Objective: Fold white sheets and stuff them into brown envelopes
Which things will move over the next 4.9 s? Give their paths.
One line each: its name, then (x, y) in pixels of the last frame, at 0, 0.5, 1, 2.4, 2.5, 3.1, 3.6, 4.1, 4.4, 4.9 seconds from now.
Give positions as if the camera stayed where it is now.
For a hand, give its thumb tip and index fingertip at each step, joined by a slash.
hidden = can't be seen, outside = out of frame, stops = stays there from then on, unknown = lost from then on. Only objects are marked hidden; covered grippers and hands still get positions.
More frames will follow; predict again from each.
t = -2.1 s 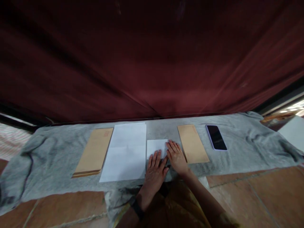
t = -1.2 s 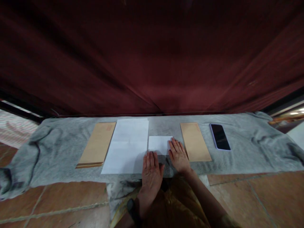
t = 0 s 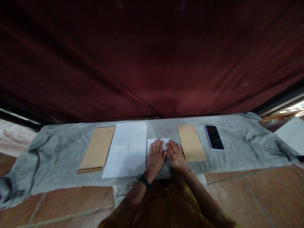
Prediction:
folded white paper sheet: (159, 148) (159, 148) (159, 148) (166, 150) stops
left hand: (165, 152)/(163, 142) (163, 165)/(164, 153) (161, 167)/(159, 155) (165, 165)/(167, 166) (165, 169)/(167, 163) (167, 170)/(168, 158) (165, 174)/(163, 160) (166, 176)/(162, 162) (164, 174)/(162, 163) (162, 176)/(161, 163)
right hand: (170, 154)/(167, 145) (170, 153)/(167, 144) (172, 150)/(172, 143) (175, 156)/(176, 156) (175, 157)/(176, 156) (175, 166)/(172, 157) (169, 174)/(168, 161) (161, 164)/(157, 156) (157, 158)/(153, 151) (157, 153)/(153, 146)

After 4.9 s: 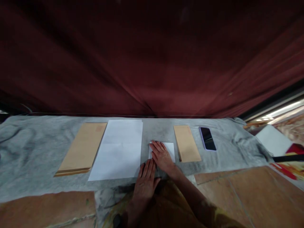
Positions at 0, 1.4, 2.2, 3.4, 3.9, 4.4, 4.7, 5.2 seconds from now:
brown envelope: (83, 146) (83, 146) (83, 146) (87, 145) (72, 148) (97, 150) (111, 151) (118, 153)
left hand: (158, 177)/(157, 163) (158, 174)/(157, 163) (158, 175)/(158, 162) (83, 158)/(63, 158) (56, 164)/(53, 164) unknown
right hand: (154, 153)/(150, 146) (167, 159)/(166, 150) (158, 159)/(156, 151) stops

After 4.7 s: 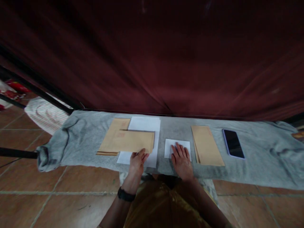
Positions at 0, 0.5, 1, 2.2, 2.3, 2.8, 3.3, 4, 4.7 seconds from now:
brown envelope: (133, 141) (138, 144) stops
left hand: (146, 150)/(141, 150) (153, 154)/(150, 155) (181, 170)/(176, 156) (175, 177)/(172, 158) (175, 177)/(171, 158) (173, 174)/(171, 157) (173, 174)/(171, 159) (173, 174)/(170, 158) (171, 172)/(170, 157)
right hand: (173, 156)/(172, 146) (174, 156)/(172, 146) (176, 158)/(173, 147) (185, 174)/(183, 161) (185, 173)/(184, 161) (178, 165)/(175, 155) (167, 156)/(164, 149) (166, 149)/(165, 142) (174, 164)/(171, 155)

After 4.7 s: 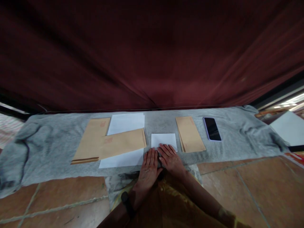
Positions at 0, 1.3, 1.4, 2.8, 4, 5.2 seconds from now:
left hand: (159, 166)/(157, 152) (164, 167)/(162, 152) (166, 168)/(165, 153) (161, 167)/(160, 153) (161, 154)/(162, 141) (161, 154)/(157, 148)
right hand: (161, 158)/(157, 149) (173, 163)/(171, 152) (173, 163)/(171, 152) (176, 149)/(176, 145) (173, 150)/(171, 151) (174, 149)/(173, 153)

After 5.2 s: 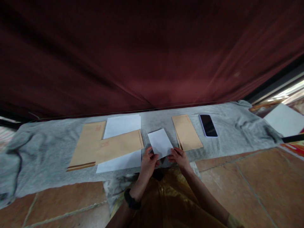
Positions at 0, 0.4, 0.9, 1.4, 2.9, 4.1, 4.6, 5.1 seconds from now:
folded white paper sheet: (160, 143) (160, 143) (160, 142) (160, 142) (160, 142) (160, 142) (161, 142) (171, 149)
left hand: (159, 154)/(154, 148) (156, 156)/(156, 150) (165, 167)/(165, 154) (164, 168)/(164, 154) (160, 157)/(160, 146) (158, 165)/(158, 156) (161, 154)/(161, 157) (154, 164)/(160, 157)
right hand: (170, 148)/(170, 152) (170, 149)/(171, 156) (173, 152)/(173, 158) (166, 165)/(164, 153) (169, 163)/(165, 153) (172, 163)/(170, 151) (173, 162)/(170, 151) (175, 151)/(171, 148)

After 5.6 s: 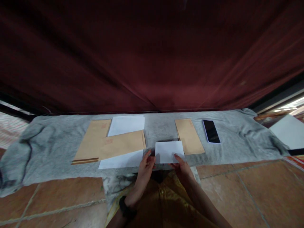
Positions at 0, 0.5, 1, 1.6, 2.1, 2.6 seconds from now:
folded white paper sheet: (170, 152) (165, 157) (164, 158) (167, 154) stops
left hand: (154, 158)/(152, 151) (149, 158)/(147, 146) (135, 154)/(135, 132) (136, 156)/(137, 133) stops
right hand: (175, 155)/(174, 152) (174, 160)/(174, 157) (174, 159)/(173, 159) (174, 158)/(176, 146) (143, 146)/(141, 142) (142, 142)/(140, 143)

